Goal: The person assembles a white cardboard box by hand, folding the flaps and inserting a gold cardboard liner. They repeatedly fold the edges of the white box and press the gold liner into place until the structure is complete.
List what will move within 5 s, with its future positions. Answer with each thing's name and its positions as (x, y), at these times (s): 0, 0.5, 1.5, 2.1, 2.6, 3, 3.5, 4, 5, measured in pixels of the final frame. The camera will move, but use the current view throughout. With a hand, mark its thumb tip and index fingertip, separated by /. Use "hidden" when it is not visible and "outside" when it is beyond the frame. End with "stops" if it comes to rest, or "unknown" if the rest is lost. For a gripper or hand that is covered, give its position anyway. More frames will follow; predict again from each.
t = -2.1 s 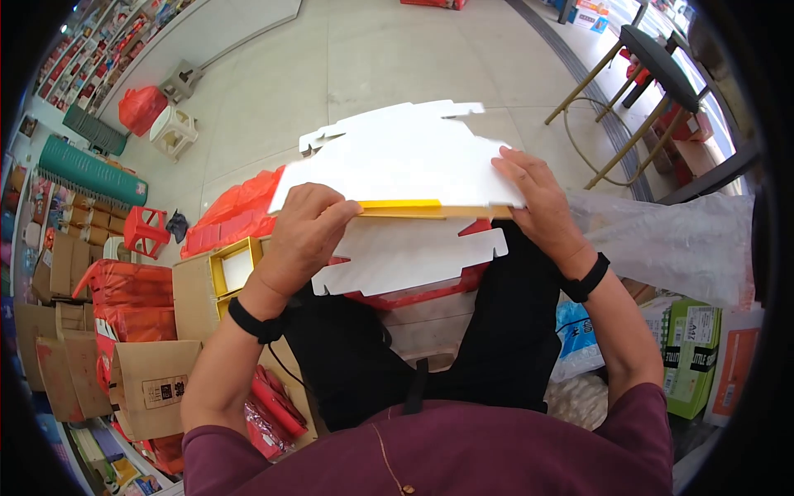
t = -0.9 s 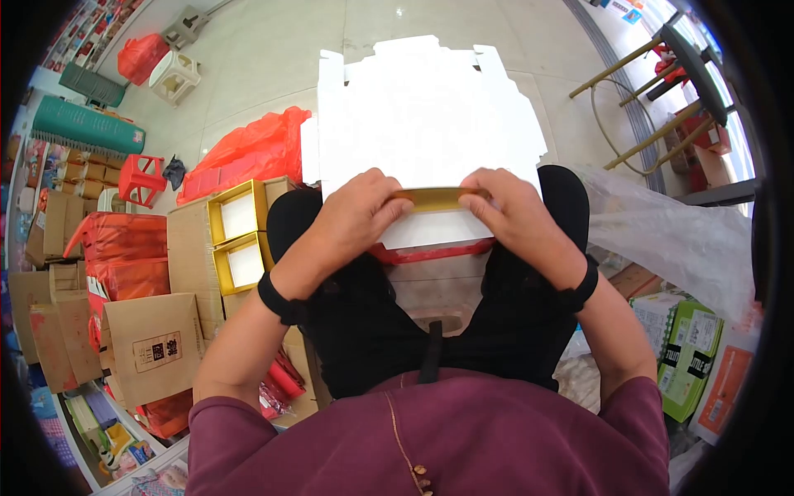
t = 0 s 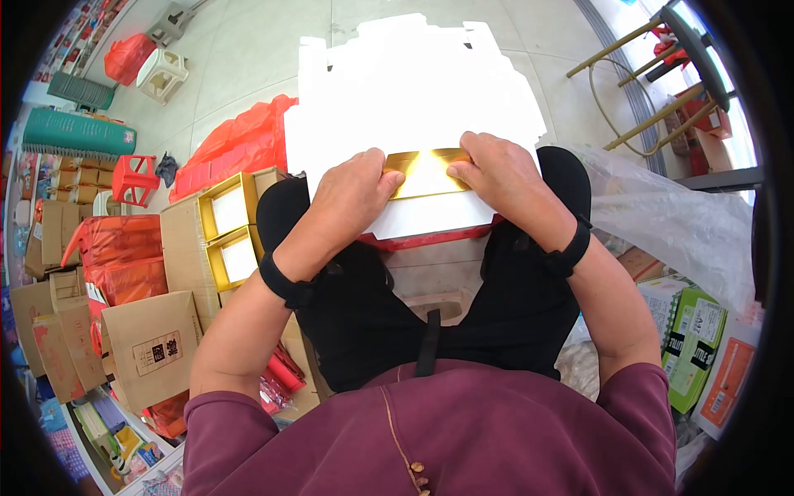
white and gold cardboard box: (412, 112) (415, 109) (411, 94) (408, 94) (413, 91) (428, 123) (404, 157) (398, 130) (408, 119)
left hand: (399, 174)/(373, 178) (405, 197)/(403, 164) (393, 164)/(402, 137) (396, 209)/(378, 162) (397, 161)/(403, 126) (336, 149)/(353, 142) (372, 191)/(389, 172) (365, 216)/(360, 197) (382, 167)/(362, 163)
right hand: (453, 166)/(472, 161) (454, 184)/(458, 154) (459, 150)/(453, 122) (463, 195)/(459, 151) (502, 174)/(489, 134) (544, 147)/(526, 118) (459, 234)/(443, 207) (457, 194)/(457, 191) (452, 151)/(462, 145)

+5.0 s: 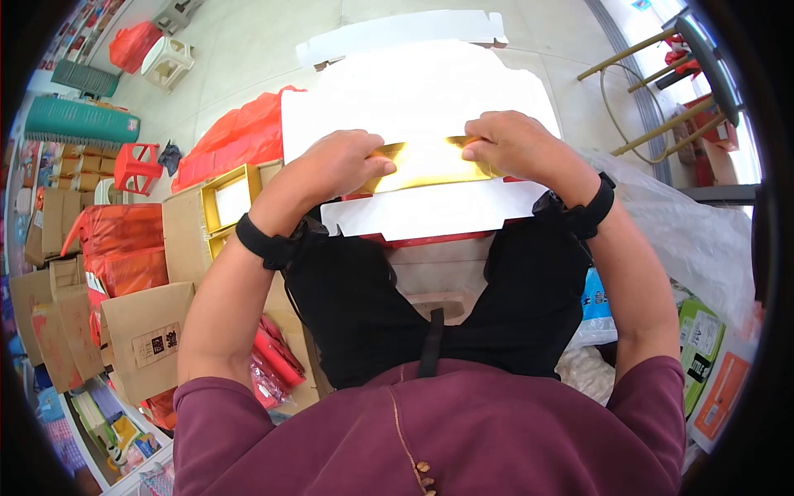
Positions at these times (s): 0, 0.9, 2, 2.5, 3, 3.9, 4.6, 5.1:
white and gold cardboard box: (422, 118) (422, 115) (425, 99) (427, 98) (421, 90) (412, 126) (418, 81) (419, 82)
left hand: (393, 165)/(372, 160) (403, 189)/(405, 145) (406, 176)/(417, 137) (377, 181)/(375, 145) (393, 140)/(403, 122) (368, 214)/(370, 195) (399, 144)/(376, 152) (402, 142)/(374, 150)
right hand: (466, 152)/(474, 147) (467, 182)/(457, 152) (445, 177)/(436, 142) (488, 177)/(492, 139) (555, 150)/(548, 104) (483, 227)/(468, 196) (459, 144)/(475, 144) (456, 144)/(471, 141)

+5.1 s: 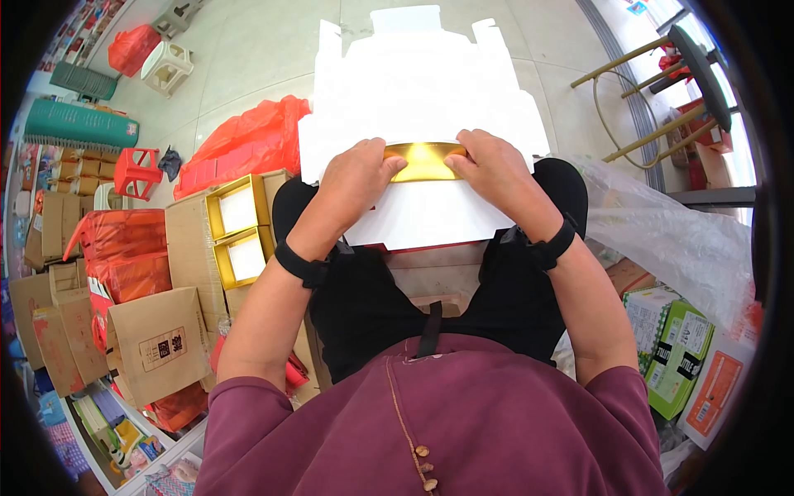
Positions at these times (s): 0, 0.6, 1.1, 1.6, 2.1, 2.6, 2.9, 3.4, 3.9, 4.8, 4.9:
white and gold cardboard box: (418, 102) (416, 99) (415, 92) (420, 109) (419, 109) (418, 113) (421, 112) (424, 112) (417, 146) (436, 173) (438, 181)
left hand: (402, 158)/(375, 165) (404, 180)/(405, 152) (391, 175)/(404, 158) (399, 173)/(402, 149) (427, 225)/(423, 179) (406, 230)/(391, 186) (399, 225)/(381, 183) (420, 191)/(386, 150) (397, 256)/(418, 236) (377, 224)/(388, 186) (368, 239)/(389, 191)
right hand: (452, 160)/(466, 157) (445, 184)/(445, 156) (458, 175)/(454, 167) (463, 165)/(457, 153) (436, 236)/(434, 186) (465, 224)/(465, 177) (471, 216)/(474, 176) (557, 163)/(550, 143) (491, 165)/(490, 148) (510, 187)/(497, 174) (520, 213)/(498, 183)

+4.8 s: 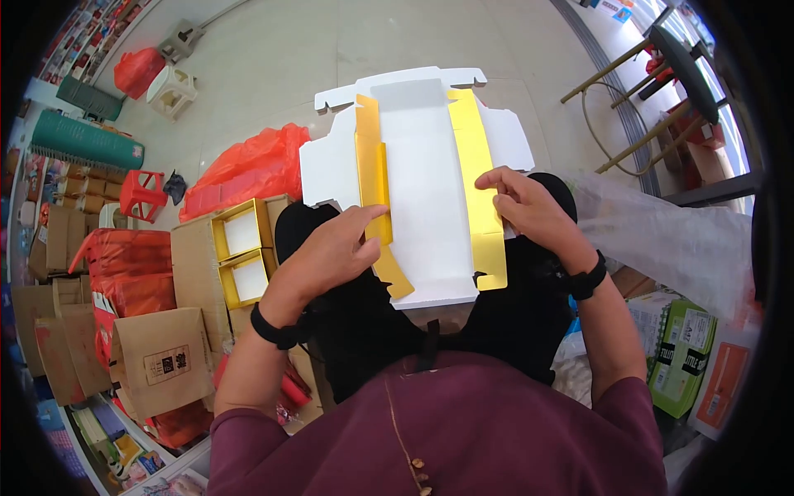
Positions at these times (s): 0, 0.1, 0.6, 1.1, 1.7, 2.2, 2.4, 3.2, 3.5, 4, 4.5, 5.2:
white and gold cardboard box: (426, 192) (428, 199) (434, 206) (435, 195) (433, 180) (433, 175) (434, 172) (435, 169) (434, 170) (439, 169) stops
left hand: (372, 241)/(382, 206) (364, 255)/(383, 210) (370, 272)/(387, 221) (395, 237)/(386, 235) (409, 234)/(400, 230) (408, 230)/(405, 221) (411, 217)/(416, 200) (426, 224)/(429, 217) (413, 212)/(415, 196) (394, 262)/(402, 244) (390, 236)/(417, 202) (400, 243)/(434, 222)
right hand: (497, 201)/(484, 189) (507, 225)/(485, 198) (511, 276)/(483, 228) (492, 253)/(482, 239) (470, 220)/(481, 219) (465, 223)/(476, 215) (464, 222)/(474, 215) (475, 227)/(482, 217) (473, 224)/(486, 220) (475, 223)/(487, 221) (477, 220)/(486, 220) (486, 241)/(477, 230)

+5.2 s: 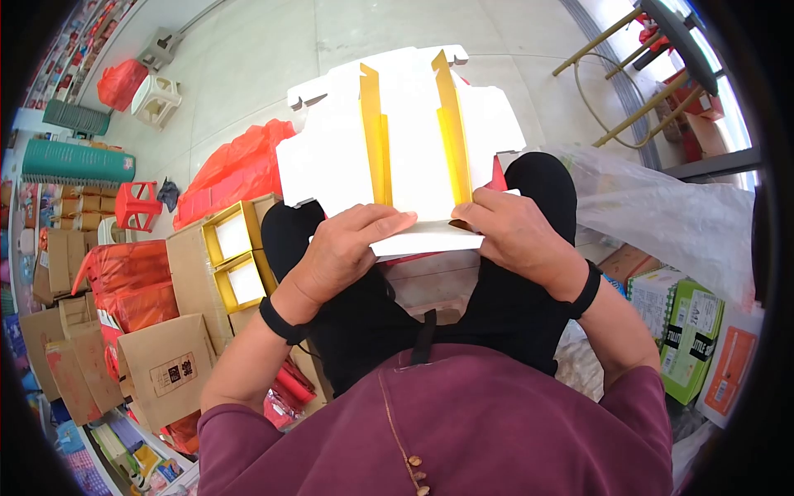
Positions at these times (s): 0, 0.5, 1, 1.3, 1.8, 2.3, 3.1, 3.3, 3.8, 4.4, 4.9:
white and gold cardboard box: (419, 154) (416, 146) (415, 146) (414, 148) (412, 145) (396, 158) (375, 160) (382, 155) (378, 151) stops
left hand: (384, 240)/(416, 215) (396, 221)/(392, 177) (397, 218)/(394, 197) (401, 229)/(402, 213) (404, 236)/(398, 203) (363, 220)/(383, 204) (354, 225)/(349, 212) (361, 202)/(357, 196) (369, 197)/(362, 194) (382, 200)/(376, 184) (384, 197)/(379, 192)
right hand: (475, 231)/(464, 220) (453, 214)/(464, 201) (453, 220)/(458, 185) (456, 226)/(465, 210) (453, 225)/(464, 211) (428, 295)/(419, 274) (440, 205)/(434, 191) (434, 206)/(439, 198) (419, 189)/(431, 190) (420, 188)/(433, 188) (437, 196)/(425, 180)

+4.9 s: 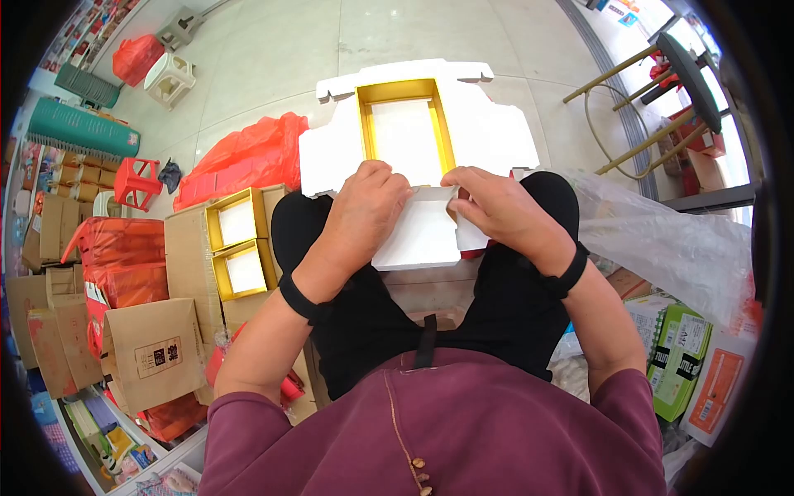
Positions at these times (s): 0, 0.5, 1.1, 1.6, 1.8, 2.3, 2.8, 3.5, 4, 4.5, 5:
white and gold cardboard box: (407, 146) (406, 150) (408, 149) (421, 146) (427, 154) (435, 156) (442, 156) (439, 144) (433, 147) (413, 149) (210, 204)
left hand: (406, 196)/(402, 191) (360, 253)/(364, 227) (366, 239)/(377, 220) (368, 213)/(403, 173) (387, 229)/(427, 197) (397, 234)/(437, 200) (407, 211)/(423, 199) (415, 212)/(419, 184) (409, 211)/(412, 200) (396, 220)/(397, 211) (229, 249)/(225, 242)
right hand: (457, 200)/(447, 184) (448, 195)/(451, 191) (449, 194)/(454, 191) (455, 196)/(457, 191) (468, 206)/(470, 202) (481, 225)/(475, 208) (471, 209)/(471, 202) (464, 212)/(473, 180) (465, 212)/(477, 200) (458, 214)/(464, 200) (422, 217)/(398, 173)

